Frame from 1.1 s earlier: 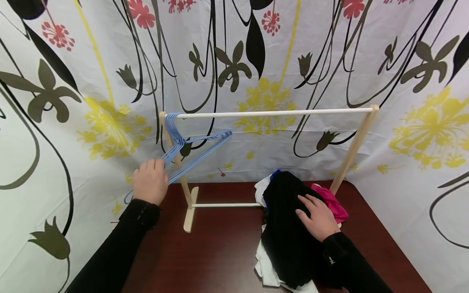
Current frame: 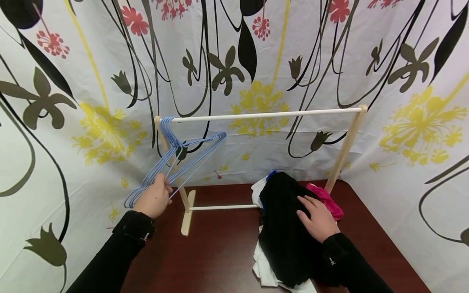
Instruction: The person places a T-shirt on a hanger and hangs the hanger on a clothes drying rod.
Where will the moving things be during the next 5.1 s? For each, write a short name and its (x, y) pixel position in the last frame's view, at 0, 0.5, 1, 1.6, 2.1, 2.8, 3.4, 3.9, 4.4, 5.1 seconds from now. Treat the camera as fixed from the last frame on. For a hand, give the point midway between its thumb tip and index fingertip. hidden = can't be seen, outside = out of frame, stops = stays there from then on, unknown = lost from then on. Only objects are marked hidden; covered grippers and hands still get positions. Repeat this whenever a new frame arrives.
light blue hanger: (188, 163) (189, 158) (196, 170) (228, 187) (235, 188) (231, 185) (231, 185) stops
left hand: (167, 186) (177, 188) (192, 195) (206, 215) (212, 220) (210, 218) (211, 219) stops
right hand: (302, 205) (304, 206) (305, 208) (306, 210) (296, 201) (270, 192) (263, 193) (269, 196) (278, 191) (290, 178)

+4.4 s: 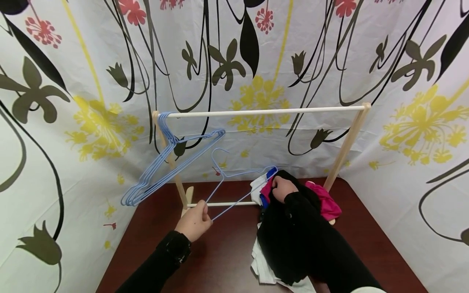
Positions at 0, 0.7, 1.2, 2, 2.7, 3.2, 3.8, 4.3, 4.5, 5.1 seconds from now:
light blue hanger: (231, 185) (234, 185) (238, 187) (246, 186) (248, 186) (250, 185) (255, 185) (261, 184) (262, 184) (268, 184)
black T-shirt: (290, 225) (297, 226) (297, 227) (299, 226) (301, 224) (301, 224) (299, 225) stops
left hand: (210, 219) (211, 220) (214, 221) (222, 220) (223, 221) (225, 220) (229, 219) (233, 218) (235, 218) (242, 217)
right hand: (278, 189) (290, 176) (294, 171) (290, 168) (292, 165) (293, 165) (288, 168) (281, 172) (280, 173) (272, 173)

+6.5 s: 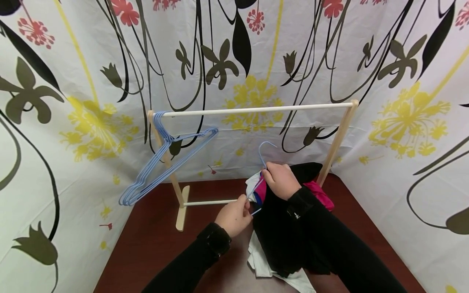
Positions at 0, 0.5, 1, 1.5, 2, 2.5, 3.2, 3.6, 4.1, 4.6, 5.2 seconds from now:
light blue hanger: (270, 181) (277, 179) (281, 179) (282, 179) (284, 179) (290, 180) (295, 182) (296, 183) (294, 186) (291, 188) (287, 189)
black T-shirt: (289, 218) (290, 218) (293, 219) (294, 219) (293, 219) (295, 219) (295, 221) (295, 223) stops
left hand: (252, 213) (256, 208) (257, 212) (265, 222) (257, 226) (252, 228) (251, 227) (248, 227) (245, 223) (251, 220) (265, 217)
right hand: (268, 173) (272, 167) (278, 165) (279, 165) (282, 166) (288, 166) (296, 168) (296, 169) (295, 173) (291, 176) (285, 179)

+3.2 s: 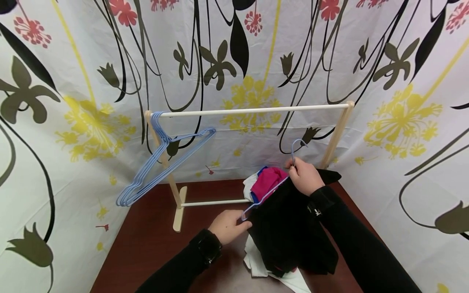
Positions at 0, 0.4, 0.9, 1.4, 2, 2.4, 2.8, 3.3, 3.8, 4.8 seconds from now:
light blue hanger: (292, 181) (293, 183) (291, 186) (288, 188) (284, 189) (282, 188) (274, 189) (273, 190) (277, 190) (280, 193)
left hand: (249, 227) (246, 227) (242, 223) (249, 219) (262, 217) (267, 213) (269, 201) (264, 201) (269, 216) (263, 218)
right hand: (293, 168) (293, 169) (292, 173) (288, 176) (283, 179) (279, 180) (273, 183) (271, 185) (274, 183) (287, 179)

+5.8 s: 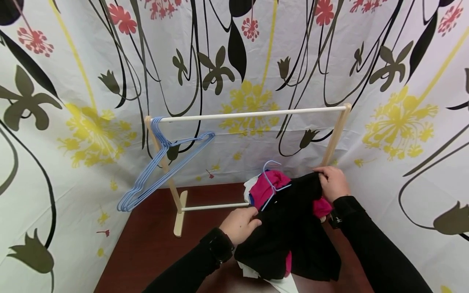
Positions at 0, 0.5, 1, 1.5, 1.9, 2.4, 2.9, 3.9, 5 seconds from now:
light blue hanger: (278, 197) (276, 197) (276, 198) (278, 199) (279, 199) (281, 195) (288, 188) (289, 189) (305, 182)
black T-shirt: (292, 228) (292, 227) (292, 227) (292, 230) (293, 230) (294, 229) (297, 226) (297, 226) (308, 223)
left hand: (261, 223) (259, 224) (258, 225) (260, 225) (261, 226) (264, 228) (261, 245) (264, 233) (299, 239)
right hand: (321, 172) (332, 173) (331, 172) (302, 179) (303, 178) (303, 177) (312, 172) (311, 173) (313, 161)

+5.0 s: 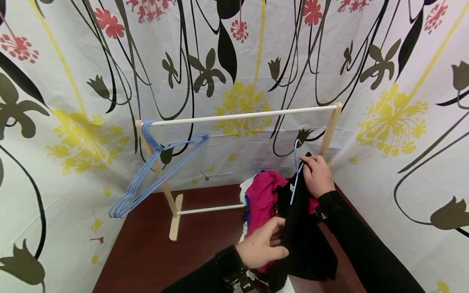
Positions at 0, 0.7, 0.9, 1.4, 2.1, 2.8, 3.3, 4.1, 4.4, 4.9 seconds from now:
light blue hanger: (297, 182) (305, 163) (308, 158) (321, 147) (325, 147) (321, 150) stops
black T-shirt: (302, 223) (305, 219) (307, 217) (310, 208) (312, 210) (309, 208) (307, 201) stops
left hand: (292, 240) (305, 208) (310, 200) (327, 186) (332, 178) (325, 189) (281, 214) (216, 217) (192, 213) (158, 186)
right hand: (306, 160) (308, 150) (311, 146) (321, 135) (325, 137) (333, 145) (323, 155) (270, 210) (275, 214) (277, 215)

